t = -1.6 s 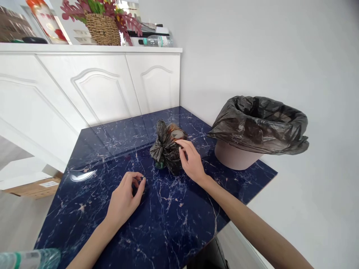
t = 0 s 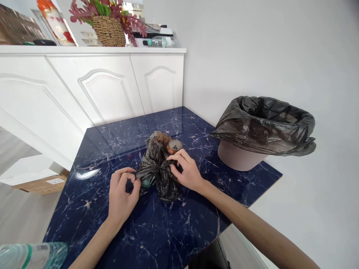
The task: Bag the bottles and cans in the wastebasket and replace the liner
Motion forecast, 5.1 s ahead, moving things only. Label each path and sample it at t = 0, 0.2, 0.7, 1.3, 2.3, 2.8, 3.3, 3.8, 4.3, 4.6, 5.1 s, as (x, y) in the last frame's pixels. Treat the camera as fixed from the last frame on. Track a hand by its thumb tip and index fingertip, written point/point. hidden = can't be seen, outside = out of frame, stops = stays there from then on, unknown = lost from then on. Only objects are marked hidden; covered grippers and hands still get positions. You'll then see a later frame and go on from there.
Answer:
black plastic trash bag: (160, 166) (157, 172) (151, 163) (147, 166) (152, 166) (147, 168) (143, 173) (150, 174) (138, 177) (152, 166) (159, 179)
left hand: (137, 177)/(135, 183) (146, 180)/(144, 170) (128, 171)/(126, 170) (121, 176)/(125, 175) (126, 177)/(120, 163) (119, 171)/(122, 168) (114, 170)/(102, 163) (103, 169)/(104, 156) (101, 181)/(98, 163) (129, 179)/(121, 155) (117, 169)/(115, 160)
right hand: (172, 164)/(167, 161) (164, 176)/(161, 173) (170, 163)/(169, 165) (165, 169)/(160, 170) (167, 177)/(167, 172) (183, 158)/(182, 171) (177, 182)/(176, 180) (153, 214)/(135, 209) (166, 163)/(165, 151) (152, 193)/(138, 184) (157, 193)/(161, 197)

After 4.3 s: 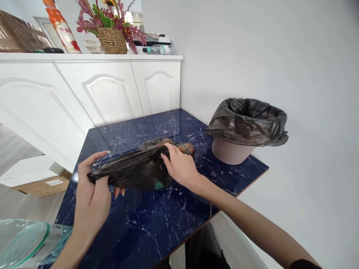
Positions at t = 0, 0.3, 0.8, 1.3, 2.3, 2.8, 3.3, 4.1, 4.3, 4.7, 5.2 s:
black plastic trash bag: (140, 166) (152, 156) (158, 170) (159, 170) (179, 172) (179, 171) (177, 171) (179, 176) (179, 175) (181, 175) (174, 164)
clear water bottle with teal cap: hidden hidden (152, 175) (156, 171) (68, 183) (67, 180) (63, 176) stops
clear water bottle with teal cap: (31, 242) (31, 242) (31, 242) (31, 242) (31, 242) (31, 242) (20, 257) (92, 157) (89, 158) (85, 161) (79, 156)
left hand: (111, 166)/(107, 152) (133, 167)/(126, 146) (122, 161)/(119, 154) (129, 166)/(124, 157) (141, 190)/(144, 192) (144, 187)/(148, 178) (145, 188)/(145, 175) (141, 192)/(145, 177) (141, 193)/(146, 178) (142, 191)/(145, 180) (136, 177)/(138, 180)
right hand: (164, 156)/(163, 146) (152, 178)/(140, 170) (156, 180)/(160, 185) (164, 178)/(171, 176) (29, 180)/(46, 171) (4, 170)/(42, 157) outside (68, 146)/(74, 140) (66, 147)/(71, 139) (57, 145)/(58, 139) (112, 191)/(116, 198)

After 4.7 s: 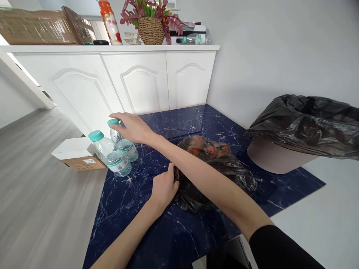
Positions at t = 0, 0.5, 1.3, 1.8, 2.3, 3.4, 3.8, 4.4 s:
black plastic trash bag: (213, 170) (210, 158) (202, 171) (198, 165) (202, 173) (210, 160) (206, 171) (204, 172)
clear water bottle with teal cap: (124, 143) (120, 137) stops
orange Mirinda soda can: hidden hidden (216, 151) (215, 151) (198, 139) (135, 157) stops
left hand: (172, 179)/(174, 169) (171, 165)/(172, 168) (203, 177)/(212, 169) (192, 165)/(189, 138) (198, 168)/(188, 150) (193, 168)/(190, 154) (196, 168)/(189, 151) (197, 168)/(184, 148)
right hand: (109, 125)/(108, 119) (163, 175)/(164, 182) (213, 156)/(203, 147) (220, 158)/(210, 144) (202, 155)/(196, 137) (126, 165)/(134, 148) (172, 149)/(175, 148) (202, 158)/(192, 147)

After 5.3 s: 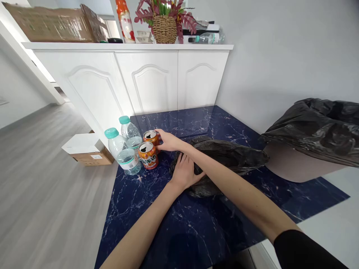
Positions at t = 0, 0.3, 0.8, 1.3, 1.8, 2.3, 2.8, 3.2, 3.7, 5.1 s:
black plastic trash bag: (220, 163) (218, 171) (217, 172) (250, 221) (240, 222) (286, 194) (301, 192) (253, 182) (231, 185) (230, 202)
left hand: (206, 172)/(198, 154) (207, 168)/(197, 154) (192, 154)/(188, 137) (167, 196)/(187, 188) (171, 212)/(191, 201) (233, 225)/(219, 180) (168, 154)/(174, 152) (177, 149)/(184, 150) (217, 207)/(228, 204) (195, 230)/(201, 232)
right hand: (155, 149)/(153, 131) (187, 144)/(181, 125) (245, 150)/(240, 142) (293, 205)/(274, 198) (233, 162)/(238, 164) unknown

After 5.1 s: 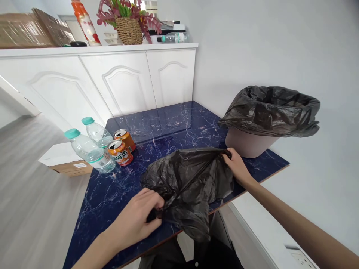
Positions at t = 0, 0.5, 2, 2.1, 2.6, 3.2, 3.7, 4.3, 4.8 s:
black plastic trash bag: (190, 185) (179, 195) (170, 188) (170, 186) (170, 185) (165, 181) (172, 176) (164, 176) (168, 174)
left hand: (155, 212)/(159, 213) (113, 215)/(124, 202) (142, 230)/(151, 200) (132, 224)/(149, 203) (137, 170)/(136, 172) (183, 183)/(183, 164) (171, 175)/(172, 158) (139, 177)/(139, 168) (126, 177)/(121, 166)
right hand: (221, 153)/(223, 156) (225, 168)/(226, 155) (203, 187)/(198, 168) (203, 201)/(195, 177) (205, 181)/(205, 188) (200, 165)/(199, 163) (186, 177)/(184, 162) (196, 171)/(186, 157) (142, 212)/(140, 195)

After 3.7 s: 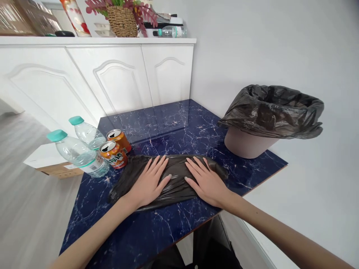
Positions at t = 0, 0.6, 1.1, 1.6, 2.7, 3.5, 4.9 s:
black plastic trash bag: (171, 180) (163, 180) (166, 178) (162, 190) (196, 172) (198, 182) (193, 177)
left hand: (169, 179)/(170, 160) (136, 182)/(135, 172) (121, 184)/(115, 172) (97, 234)/(95, 233) (188, 191)/(194, 170) (183, 188)/(183, 186) (166, 164)/(163, 162)
right hand: (185, 180)/(183, 164) (196, 174)/(185, 159) (139, 222)/(136, 202) (154, 204)/(155, 208) (196, 181)/(198, 164) (213, 182)/(214, 193) (182, 219)/(182, 192)

